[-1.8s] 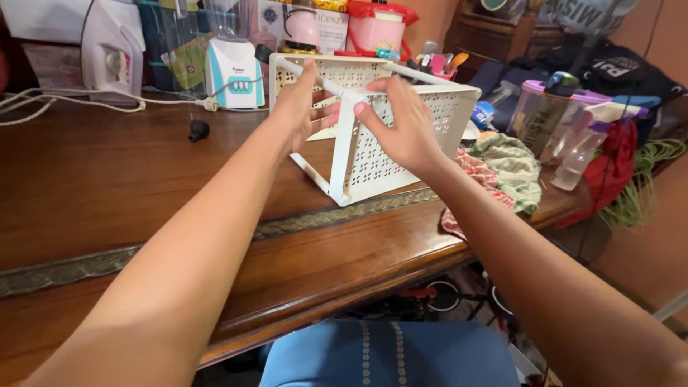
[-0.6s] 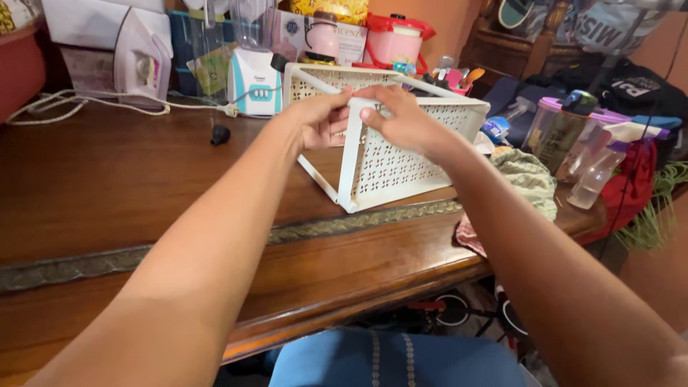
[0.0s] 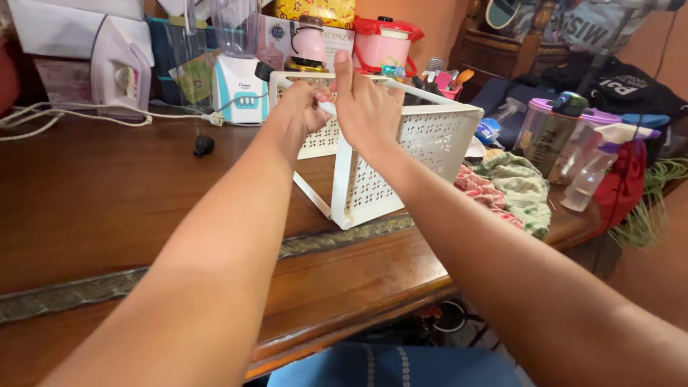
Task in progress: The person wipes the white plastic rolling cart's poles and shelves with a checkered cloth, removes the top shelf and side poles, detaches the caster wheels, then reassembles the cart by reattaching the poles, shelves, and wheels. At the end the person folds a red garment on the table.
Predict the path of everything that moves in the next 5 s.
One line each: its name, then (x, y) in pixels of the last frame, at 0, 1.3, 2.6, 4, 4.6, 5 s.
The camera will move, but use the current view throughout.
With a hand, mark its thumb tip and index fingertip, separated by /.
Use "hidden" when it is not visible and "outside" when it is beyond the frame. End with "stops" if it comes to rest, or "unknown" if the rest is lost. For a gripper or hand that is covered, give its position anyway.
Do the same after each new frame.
white plastic rolling cart: (374, 142) (357, 143) (358, 128) (362, 145) stops
red and white checkered cloth: (484, 193) (484, 193) (484, 193) (512, 235) (472, 243) (462, 217)
small white plastic hook: hidden (216, 233) (216, 233) (234, 227) (437, 191) (434, 209)
left hand: (323, 88)/(324, 83) (333, 214)/(337, 208) (280, 163)/(300, 168) (247, 233)/(234, 225) (447, 194)/(449, 196) (438, 199)/(447, 203)
right hand: (339, 75)/(341, 59) (347, 220)/(351, 215) (355, 213)/(359, 202) (445, 199)/(449, 183) (474, 190)/(462, 186) (451, 186)/(455, 193)

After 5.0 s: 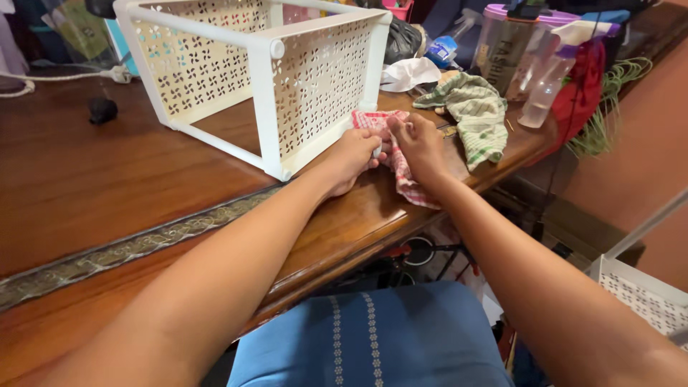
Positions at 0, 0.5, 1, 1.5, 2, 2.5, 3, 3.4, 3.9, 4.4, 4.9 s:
red and white checkered cloth: (400, 156) (395, 155) (395, 163) (408, 147) (385, 162) (393, 154) (387, 160) (389, 163) stops
small white plastic hook: (377, 151) (374, 135) (371, 139) (354, 129) (352, 120) (358, 139) (357, 131) stops
left hand: (379, 139)/(389, 142) (382, 133)/(385, 137) (390, 135)/(387, 136) (367, 118)/(373, 127) (340, 106)/(368, 115) (350, 118)/(364, 120) (374, 125)/(366, 130) (377, 127)/(374, 132) (383, 136)/(377, 138) (371, 118)/(362, 136) (371, 120)/(370, 134)
right hand: (389, 123)/(395, 130) (400, 119)/(391, 130) (394, 127)/(389, 126) (418, 112)/(408, 114) (381, 124)/(378, 116) (395, 119)/(398, 121) (401, 107)/(384, 124) (387, 133)/(383, 107) (387, 132)/(384, 136) (384, 128)/(375, 134) (386, 131)/(374, 132)

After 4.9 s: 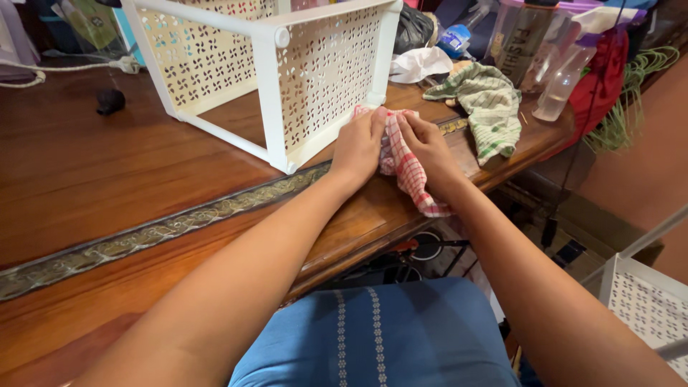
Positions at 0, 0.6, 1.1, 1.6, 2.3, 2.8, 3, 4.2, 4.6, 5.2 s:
white plastic rolling cart: (267, 71) (267, 71) (267, 71) (256, 78) outside (230, 7) (228, 6) (196, 3) (109, 10) (90, 15)
red and white checkered cloth: (404, 159) (478, 171) stops
small white plastic hook: (367, 119) (367, 114) (376, 130) hidden hidden hidden hidden (313, 52) (282, 58) outside
left hand: (383, 110)/(382, 125) (356, 106)/(366, 135) (363, 127)/(355, 137) (281, 190)/(261, 141) (159, 12)/(188, 65) outside outside outside outside outside
right hand: (399, 122)/(387, 123) (379, 132)/(376, 102) (379, 127)/(388, 127) (388, 134)/(401, 129) (381, 124)/(373, 116) (342, 117)/(336, 109) (319, 125)/(309, 110) (298, 61)/(302, 64) (268, 66)/(265, 63) outside

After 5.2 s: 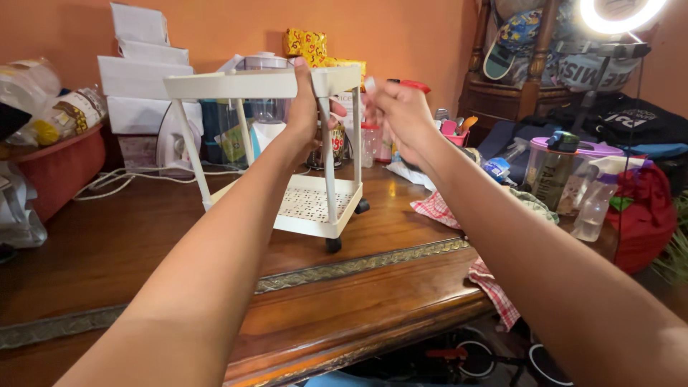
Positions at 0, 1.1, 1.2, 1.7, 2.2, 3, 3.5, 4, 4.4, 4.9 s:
white plastic rolling cart: (277, 156) (272, 154) (273, 154) (280, 150) (285, 154) (297, 148) (295, 147) (292, 146) (294, 148) (307, 146)
small white plastic hook: (370, 85) (341, 81) stops
small white plastic hook: hidden hidden hidden hidden (363, 169) (389, 119) (364, 71) (360, 73) (365, 81) (394, 92)
left hand: (299, 62)/(338, 116) (307, 61)/(347, 95) (310, 63)/(348, 96) (311, 118)/(317, 130) (339, 122)/(352, 148) (313, 116)/(324, 152) (308, 115)/(322, 151) (305, 113)/(319, 149) (308, 113)/(319, 149) (353, 148)/(355, 144)
right hand: (373, 91)/(366, 87) (350, 84)/(347, 69) (350, 91)/(349, 74) (345, 166)/(339, 147) (374, 161)/(368, 158) (397, 109)/(395, 105) (369, 73)/(376, 68) (370, 78)/(370, 66) (372, 91)/(374, 78) (356, 177)/(365, 146)

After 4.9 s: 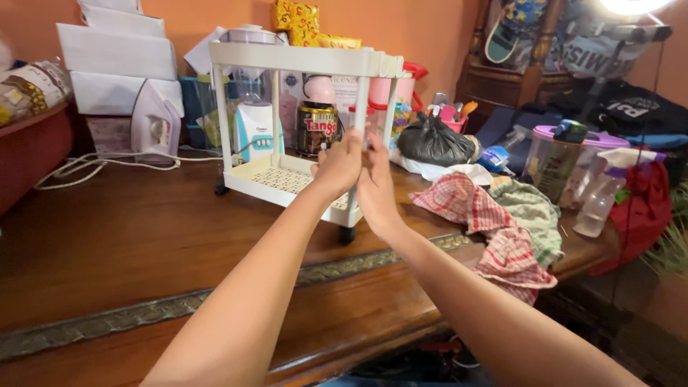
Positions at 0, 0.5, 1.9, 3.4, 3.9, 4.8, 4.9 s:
white plastic rolling cart: (303, 131) (323, 133) (325, 141) (328, 175) (338, 177) (358, 176) (358, 177)
black caster wheel: hidden hidden (225, 184) (224, 200) (274, 204) (308, 168) (312, 156)
left hand: (355, 135)/(356, 130) (325, 215)/(328, 192) (231, 194)/(224, 175) (229, 189)/(233, 197) (278, 212)/(271, 201) (275, 140)/(286, 143) (283, 139)/(301, 148)
right hand: (358, 167)/(368, 133) (379, 195)/(382, 188) (298, 205)/(292, 186) (303, 147)/(292, 129) (282, 204)/(292, 186) (295, 167)/(310, 155) (301, 170)/(317, 154)

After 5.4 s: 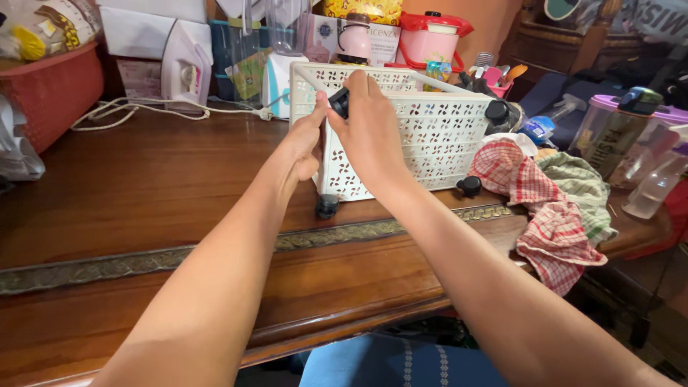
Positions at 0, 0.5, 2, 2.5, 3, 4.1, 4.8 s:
white plastic rolling cart: (392, 131) (386, 132) (388, 129) (388, 129) (388, 127) (380, 72) (371, 94)
black caster wheel: (341, 103) (344, 103) (342, 97) (346, 108) (337, 111) (328, 158) (293, 193)
left hand: (321, 94)/(342, 111) (315, 93)/(341, 109) (318, 95)/(340, 109) (318, 92)/(342, 110) (317, 92)/(339, 108) (340, 124)/(321, 115) (310, 177)/(289, 149)
right hand: (330, 110)/(350, 87) (336, 86)/(365, 85) (318, 85)/(361, 78) (325, 112)/(351, 99) (319, 122)/(351, 97) (397, 142)/(405, 108) (367, 183)/(368, 160)

